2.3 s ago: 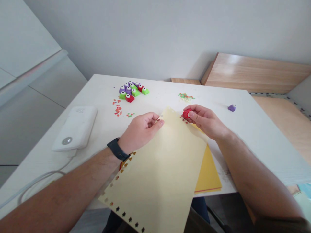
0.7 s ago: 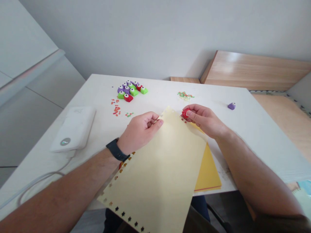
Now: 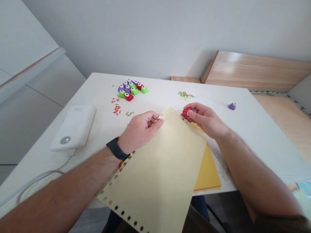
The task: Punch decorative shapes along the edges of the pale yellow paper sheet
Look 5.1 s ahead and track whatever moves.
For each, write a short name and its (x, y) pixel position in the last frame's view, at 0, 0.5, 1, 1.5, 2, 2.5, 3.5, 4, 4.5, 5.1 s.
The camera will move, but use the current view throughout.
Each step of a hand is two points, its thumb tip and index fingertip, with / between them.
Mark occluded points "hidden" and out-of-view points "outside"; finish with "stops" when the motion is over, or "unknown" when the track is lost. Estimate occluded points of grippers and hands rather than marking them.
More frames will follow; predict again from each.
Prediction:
red craft punch: (187, 113) (187, 114) (187, 114) (187, 114) (187, 113) (187, 114) (188, 114) (188, 114) (194, 114) (194, 119)
right hand: (188, 112)/(185, 110) (187, 112)/(186, 112) (187, 112)/(186, 111) (187, 112)/(186, 112) (188, 112)/(185, 111) (187, 113)/(185, 111) (189, 112)/(186, 111) (189, 112)/(187, 111) (190, 115)/(191, 109) (185, 117)/(186, 121)

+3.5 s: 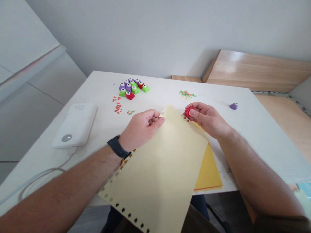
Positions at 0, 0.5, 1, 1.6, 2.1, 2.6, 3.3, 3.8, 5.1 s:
red craft punch: (189, 113) (189, 113) (195, 113) (196, 118) (195, 117) stops
right hand: (191, 111)/(188, 110) (190, 111)/(188, 110) (191, 114)/(192, 108) (186, 116)/(187, 120) (185, 116)/(188, 121) (186, 115)/(188, 120) (185, 115)/(186, 119) (185, 118)/(185, 121) (185, 115)/(186, 118)

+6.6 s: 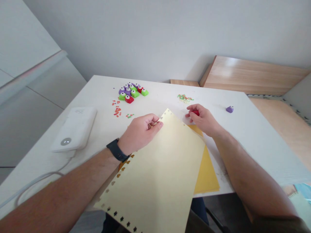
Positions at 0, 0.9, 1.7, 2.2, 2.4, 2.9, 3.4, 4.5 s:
red craft punch: (196, 113) (193, 110) (190, 111) (189, 111) (189, 114) (189, 117) (189, 118) (186, 120)
right hand: (189, 114)/(187, 110) (192, 105)/(191, 106) (193, 106)/(189, 108) (188, 114)/(187, 109) (189, 115)/(187, 113) (189, 118)/(185, 116) (188, 118)/(184, 118) (187, 121)/(183, 120)

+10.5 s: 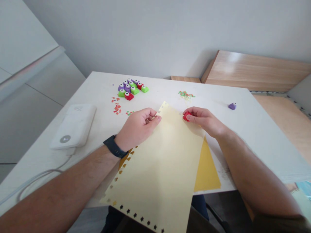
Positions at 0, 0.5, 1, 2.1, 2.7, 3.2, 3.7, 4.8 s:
right hand: (186, 116)/(184, 118) (186, 117)/(185, 118) (186, 115)/(186, 117) (190, 109)/(189, 111) (190, 110)/(188, 112) (190, 110)/(187, 111) (188, 111)/(187, 113) (188, 111)/(186, 113)

